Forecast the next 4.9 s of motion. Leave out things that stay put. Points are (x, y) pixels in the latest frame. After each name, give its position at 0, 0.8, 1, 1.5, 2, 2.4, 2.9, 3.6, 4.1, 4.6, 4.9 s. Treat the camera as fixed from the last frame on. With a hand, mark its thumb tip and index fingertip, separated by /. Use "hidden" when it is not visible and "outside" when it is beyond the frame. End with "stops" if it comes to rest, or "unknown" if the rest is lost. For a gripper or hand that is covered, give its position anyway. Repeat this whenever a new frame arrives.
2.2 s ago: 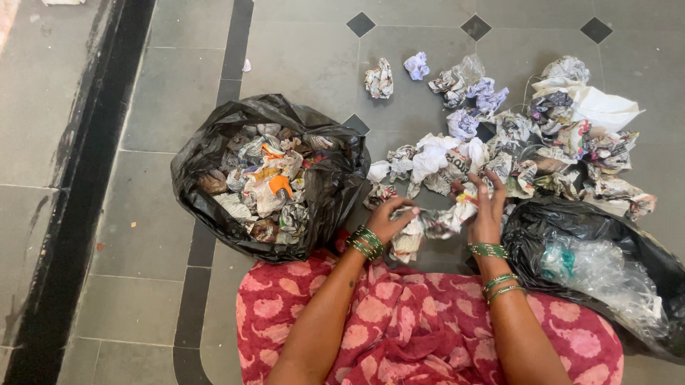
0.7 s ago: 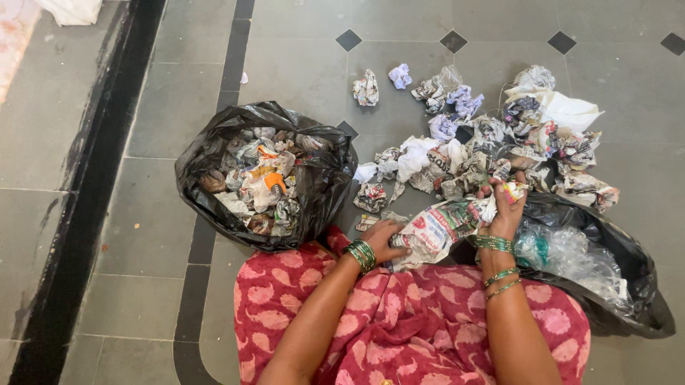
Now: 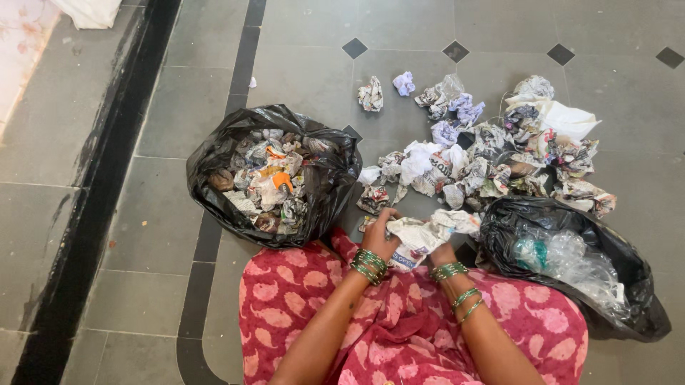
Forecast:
newspaper sheet with colourful adverts: (426, 235) (447, 215) (450, 221) (414, 230) (408, 237) (410, 224) (414, 216) (417, 238) (412, 218) (399, 203) (406, 208)
left hand: (401, 236)/(398, 216) (385, 229)/(383, 219) (390, 240)/(393, 217) (381, 235)/(397, 221) (401, 239)/(403, 241) (388, 232)/(396, 228) (381, 217)/(388, 199) (408, 247)/(414, 233) (409, 241)/(406, 224) (396, 212)/(390, 211) (404, 221)/(397, 212)
right hand: (419, 228)/(416, 225) (519, 194)/(528, 188) (530, 189)/(537, 187) (447, 223)/(452, 225) (423, 241)/(426, 235) (428, 220)/(434, 201) (450, 217)/(454, 189) (449, 219)/(441, 201) (439, 206)/(464, 196) (396, 236)/(398, 224) (406, 231)/(410, 219)

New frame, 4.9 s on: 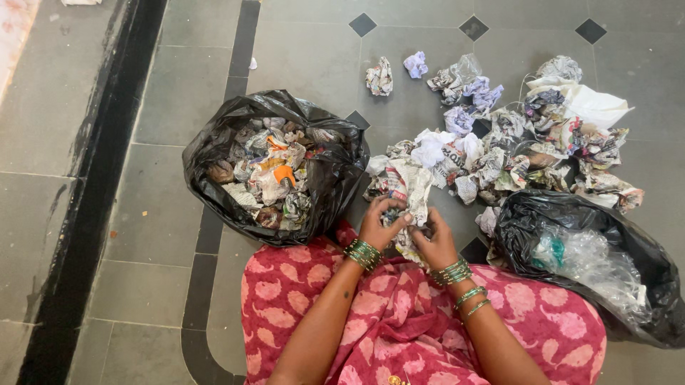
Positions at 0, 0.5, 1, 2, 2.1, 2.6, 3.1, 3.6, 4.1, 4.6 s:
newspaper sheet with colourful adverts: (412, 203) (416, 198) (409, 201) (426, 203) (434, 208) (459, 183) (390, 215) (394, 224) (407, 216) (357, 225)
left hand: (409, 217)/(402, 207) (415, 222)/(398, 203) (392, 207)/(390, 200) (409, 229)/(406, 208) (407, 223)/(403, 211) (391, 204)/(390, 196) (383, 202)/(392, 197) (392, 216)/(394, 198) (394, 217)/(399, 203) (340, 203)/(351, 203)
right hand: (411, 228)/(416, 214) (428, 212)/(425, 211) (429, 212)/(427, 208) (437, 209)/(444, 207) (456, 204)/(461, 203) (473, 211)/(475, 202) (401, 247)/(397, 240) (407, 244)/(402, 216) (426, 207)/(416, 203) (359, 248)/(353, 232)

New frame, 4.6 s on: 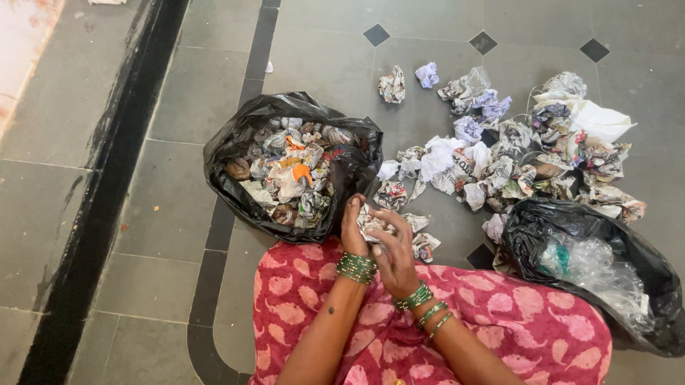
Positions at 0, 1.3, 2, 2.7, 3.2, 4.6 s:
newspaper sheet with colourful adverts: (371, 224) (292, 192) (287, 159) (295, 161) (293, 146) (293, 146)
crumpled white paper: (438, 157) (438, 157) (438, 157) (438, 157) (438, 157) (424, 198)
left hand: (352, 204)/(362, 204) (276, 187)/(296, 179) (298, 172)/(278, 152) (308, 175)/(284, 154) (301, 167)/(264, 145) (416, 198)/(413, 186)
right hand: (375, 245)/(369, 229) (293, 215)/(285, 181) (299, 177)/(284, 150) (307, 182)/(295, 148) (405, 162)/(401, 135) (442, 234)/(435, 213)

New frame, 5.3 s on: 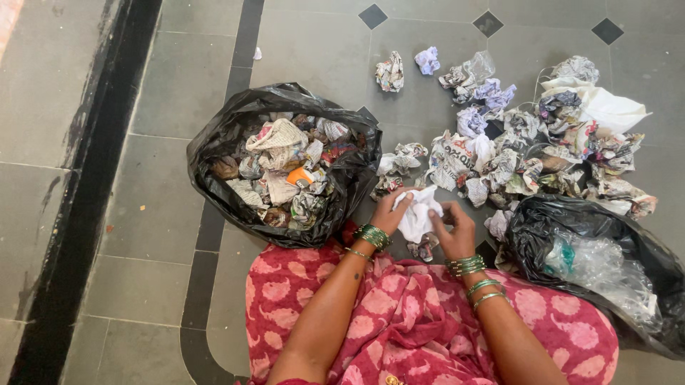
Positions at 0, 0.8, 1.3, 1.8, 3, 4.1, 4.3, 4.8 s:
crumpled white paper: (418, 212) (427, 205) (418, 208) (418, 204) (312, 159) (291, 199) (282, 202) (282, 202)
left hand: (411, 196)/(418, 191) (416, 202)/(408, 180) (417, 208)/(420, 201) (413, 207)/(417, 202) (273, 209)/(222, 180) (248, 238)/(195, 197) (252, 218)/(188, 193) (380, 214)/(363, 177)
right hand: (430, 212)/(437, 209) (449, 205)/(468, 197) (423, 225)/(420, 203) (413, 226)/(412, 202) (309, 166)/(302, 153) (283, 222)/(255, 170) (272, 217)/(254, 146) (358, 192)/(352, 151)

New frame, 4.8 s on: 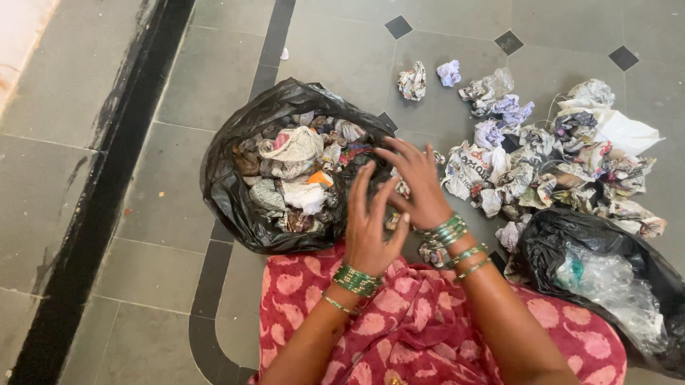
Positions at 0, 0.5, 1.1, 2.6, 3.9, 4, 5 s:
black-and-white newspaper piece: (518, 180) (518, 180) (521, 182) (443, 199) (450, 203) (454, 204) (461, 209)
left hand: (405, 212)/(392, 174) (417, 214)/(415, 193) (416, 215)/(416, 197) (434, 217)/(429, 179) (429, 199)/(426, 177) (447, 221)/(437, 180) (417, 199)/(411, 186)
right hand: (382, 191)/(379, 151) (453, 243)/(450, 225) (489, 207)/(493, 186) (440, 225)/(458, 186) (458, 206)/(468, 191) (466, 202)/(473, 193) (512, 193)/(509, 192)

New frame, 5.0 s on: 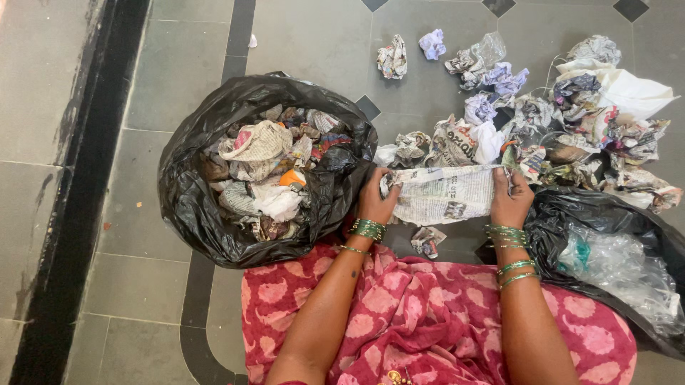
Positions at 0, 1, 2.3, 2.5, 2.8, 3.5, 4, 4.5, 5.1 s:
black-and-white newspaper piece: (443, 194) (442, 191) (429, 187) (420, 202) (412, 206) (412, 199) (420, 206) stops
left hand: (398, 185)/(390, 172) (375, 169)/(372, 167) (406, 195)/(405, 176) (413, 206)/(414, 187) (421, 207)/(420, 180) (408, 194)/(406, 183) (425, 206)/(420, 185) (417, 198)/(421, 187) (425, 204)/(429, 198)
right hand: (499, 170)/(496, 170) (515, 171)/(516, 172) (453, 191)/(458, 173) (428, 205)/(437, 184) (429, 206)/(428, 189) (409, 220)/(421, 180) (434, 213)/(424, 188) (423, 215)/(412, 189) (421, 217)/(417, 186)

